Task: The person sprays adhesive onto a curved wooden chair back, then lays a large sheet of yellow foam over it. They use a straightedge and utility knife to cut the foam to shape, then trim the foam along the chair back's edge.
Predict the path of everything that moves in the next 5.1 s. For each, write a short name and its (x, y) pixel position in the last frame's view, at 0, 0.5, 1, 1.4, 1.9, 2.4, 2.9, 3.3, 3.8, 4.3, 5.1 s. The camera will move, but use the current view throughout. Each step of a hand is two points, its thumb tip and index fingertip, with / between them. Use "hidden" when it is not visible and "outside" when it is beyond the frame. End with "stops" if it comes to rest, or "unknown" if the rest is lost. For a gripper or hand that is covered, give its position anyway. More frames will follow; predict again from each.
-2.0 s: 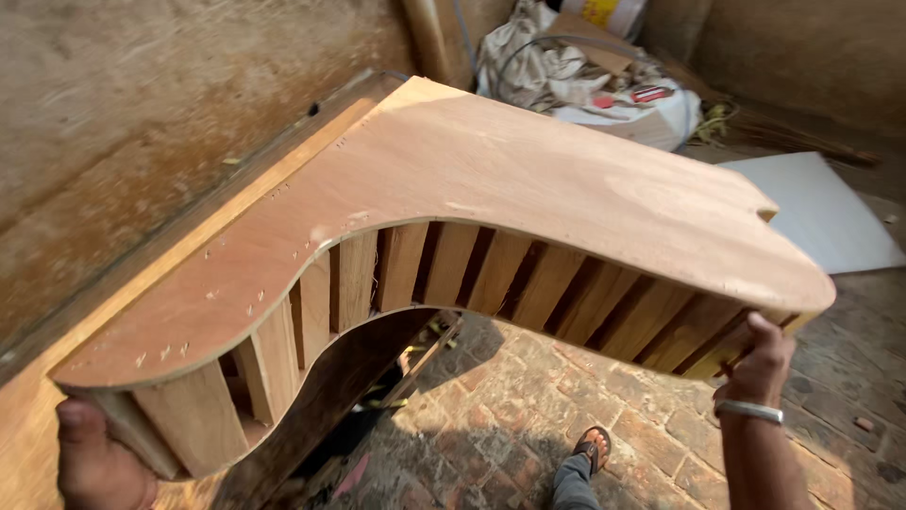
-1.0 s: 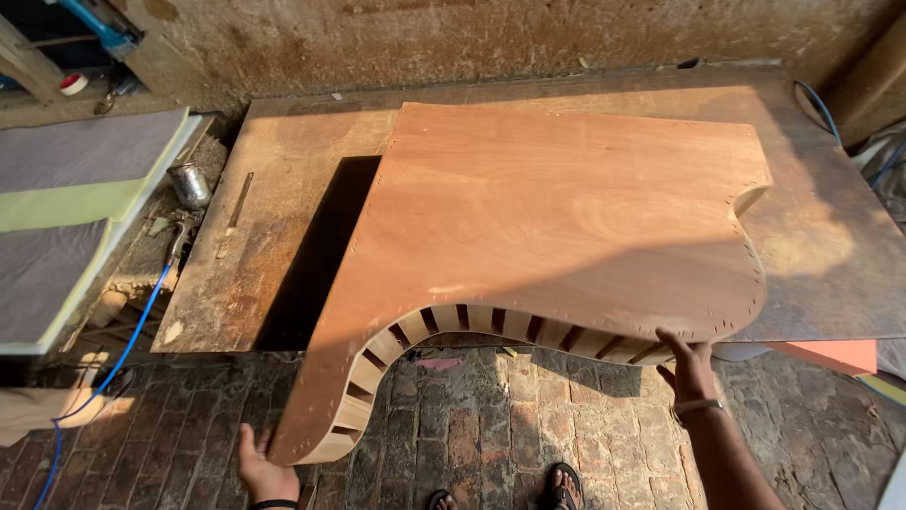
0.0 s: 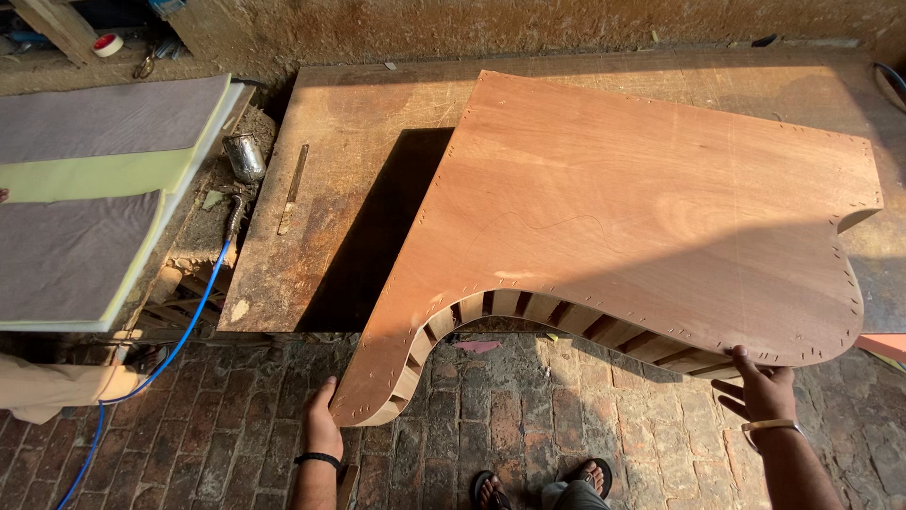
curved wooden chair back: (616, 227) (615, 218) (625, 235) (608, 237) (648, 243) (728, 295) (655, 261) (622, 239) (577, 226) (575, 221) (568, 245)
left hand: (327, 380)/(341, 380) (313, 368)/(324, 368) (518, 356)/(485, 336) (668, 344)/(582, 339) (614, 340)/(551, 303) (641, 327)/(644, 299) (563, 425)/(527, 374) (516, 424)/(490, 360) (444, 357)/(406, 328) (405, 338)/(381, 308) (276, 299)/(272, 289)
right hand: (736, 350)/(752, 359) (727, 360)/(747, 372) (795, 277)/(807, 269) (791, 195)/(838, 160) (848, 261)/(891, 243) (816, 499)/outside (672, 410)/(670, 396) (676, 415)/(687, 353) (783, 296)/(826, 261) (746, 297)/(800, 285) (335, 262)/(344, 227)

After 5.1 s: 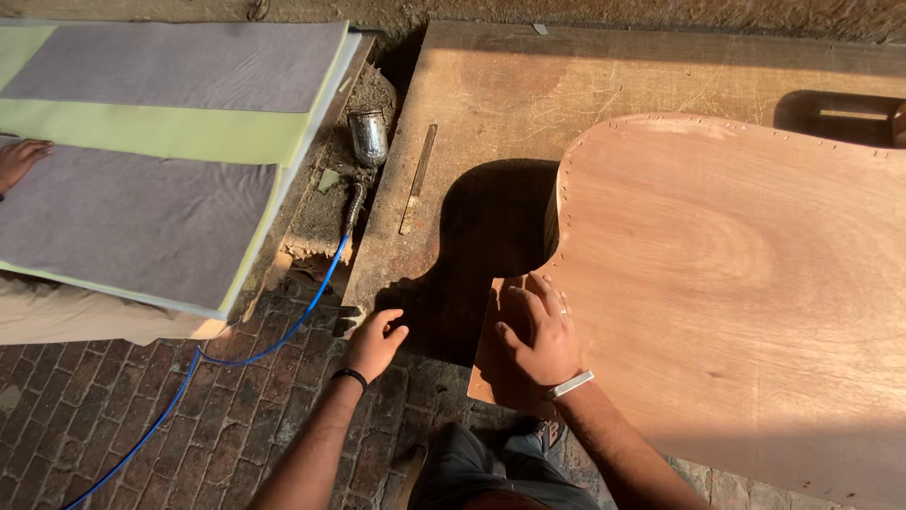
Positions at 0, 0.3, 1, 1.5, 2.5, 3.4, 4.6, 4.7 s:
metal adhesive spray gun: (367, 163) (365, 167) (369, 159) (510, 197) (732, 191) (875, 140) outside outside
blue air hose: (276, 344) (276, 344) (338, 287) (381, 371) (524, 401) (591, 356) outside outside
left hand: (404, 330)/(397, 312) (360, 229)/(350, 223) (364, 199)/(356, 199) (461, 273)/(461, 252) (437, 370)/(423, 388) (515, 323)/(499, 341) (845, 344)/(804, 358) (856, 342)/(814, 356)
right hand: (504, 333)/(520, 291) (499, 321)/(518, 278) (517, 325)/(525, 285) (452, 259)/(505, 235) (687, 246)/(696, 228) (806, 183)/(823, 165) outside outside

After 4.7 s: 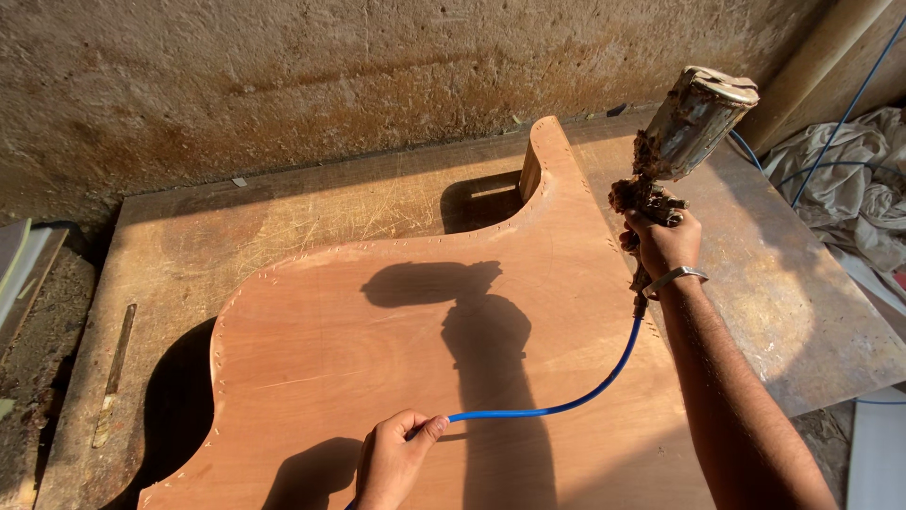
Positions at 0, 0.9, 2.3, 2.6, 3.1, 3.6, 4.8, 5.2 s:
metal adhesive spray gun: (665, 173) (696, 112) outside outside outside outside outside (209, 507)
blue air hose: (510, 414) (595, 362) outside outside outside outside outside outside
left hand: (446, 418)/(432, 440) (530, 404)/(509, 403) outside outside outside outside outside outside
right hand: (630, 211)/(637, 206) (665, 147)/(669, 144) outside outside outside outside outside outside

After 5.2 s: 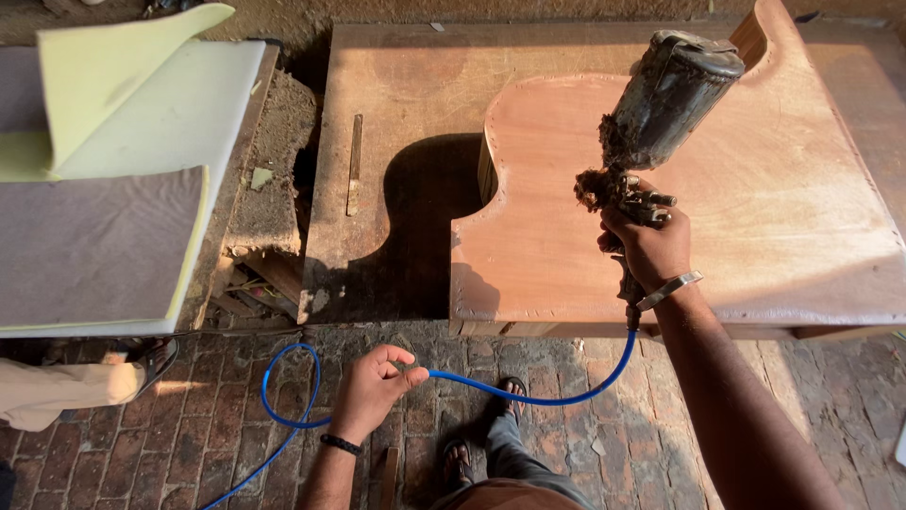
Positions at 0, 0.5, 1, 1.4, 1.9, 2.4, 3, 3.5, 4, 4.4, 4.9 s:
metal adhesive spray gun: (641, 163) (707, 77) (678, 207) (671, 253) (722, 303) (872, 208) (818, 260) outside outside outside outside
blue air hose: (481, 387) (523, 315) (527, 363) (475, 391) (492, 424) (563, 373) (617, 409) (639, 399) (673, 420) (725, 387) (780, 453)
left hand: (424, 374)/(411, 369) (456, 321)/(443, 320) (479, 334)/(461, 320) (433, 354)/(417, 337) (457, 382)/(447, 356) (507, 342)/(490, 331) (566, 361)/(546, 341) (584, 367)/(561, 349) (610, 369)/(587, 352) (641, 363)/(616, 349) (741, 407)/(703, 374)
right hand: (605, 214)/(610, 193) (656, 125)/(663, 104) (653, 257)/(663, 225) (622, 305)/(634, 282) (669, 338)/(691, 305) (790, 248)/(814, 223) (771, 306)/(773, 294) (896, 300)/outside (888, 323)/(904, 297) outside outside

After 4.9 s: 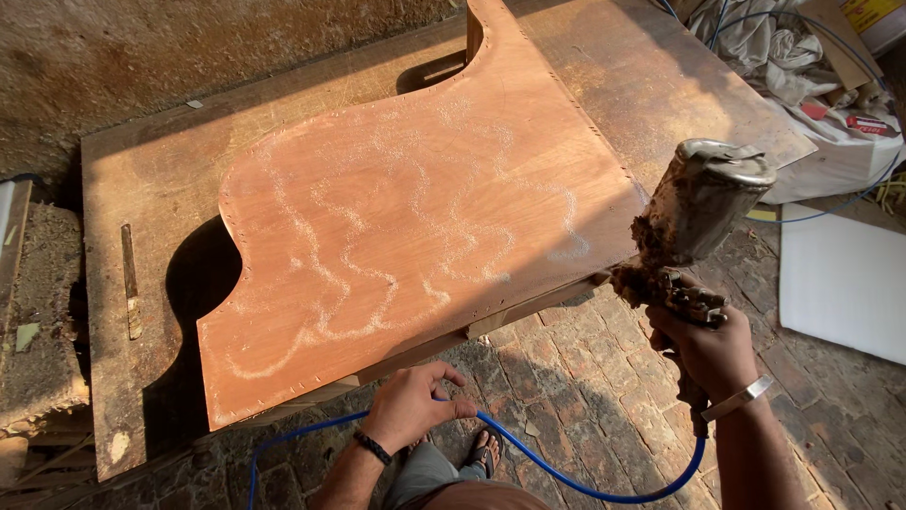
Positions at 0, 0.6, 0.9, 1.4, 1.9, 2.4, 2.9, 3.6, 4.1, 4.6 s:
metal adhesive spray gun: (687, 259) (680, 97) (687, 14) (723, 90) (737, 200) (780, 137) (780, 120) (756, 18) (773, 174) (691, 220)
blue air hose: (517, 446) (507, 349) (525, 290) (597, 329) (637, 404) (605, 393) (598, 366) (594, 309) (643, 379) (618, 441)
left hand: (477, 414)/(457, 387) (458, 342)/(446, 331) (468, 314)/(460, 318) (538, 338)/(518, 332) (574, 391)/(549, 375) (541, 392)/(517, 380) (527, 371)/(509, 364) (527, 350)/(511, 351) (585, 374)/(557, 361) (556, 424)/(531, 407)
right hand: (652, 309)/(663, 273) (635, 155)/(642, 141) (633, 71)/(648, 46) (687, 138)/(694, 115) (719, 246)/(721, 217) (731, 193)/(733, 179) (730, 165)/(732, 151) (705, 68)/(719, 38) (743, 220)/(748, 195) (683, 277)/(676, 252)

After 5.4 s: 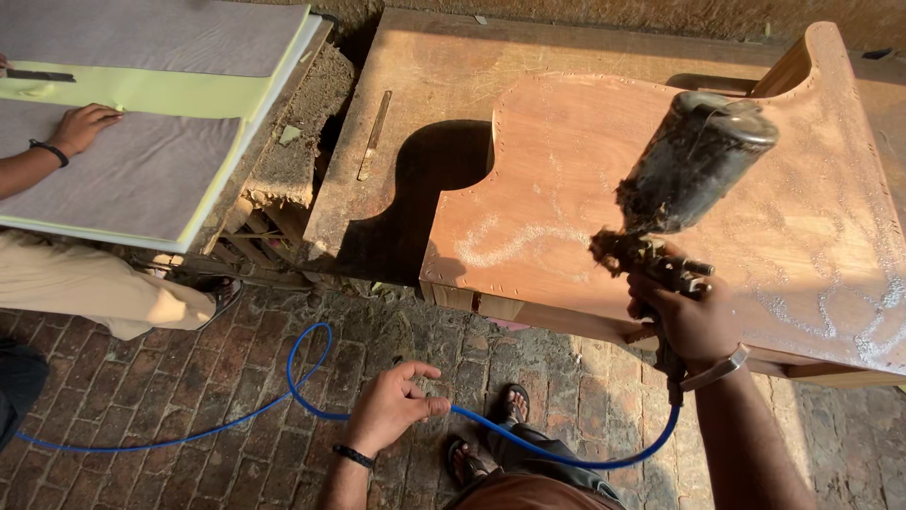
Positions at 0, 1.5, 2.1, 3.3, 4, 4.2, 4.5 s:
metal adhesive spray gun: (670, 227) (322, 141) (329, 149) hidden hidden hidden hidden
blue air hose: (503, 432) (267, 251) (282, 273) hidden hidden hidden hidden
left hand: (450, 405)/(437, 377) (311, 184)/(315, 185) (332, 190)/(328, 195) (560, 411)/(568, 399) outside outside outside
right hand: (639, 278)/(643, 254) (339, 212)/(361, 210) (376, 143)/(371, 146) outside outside outside outside

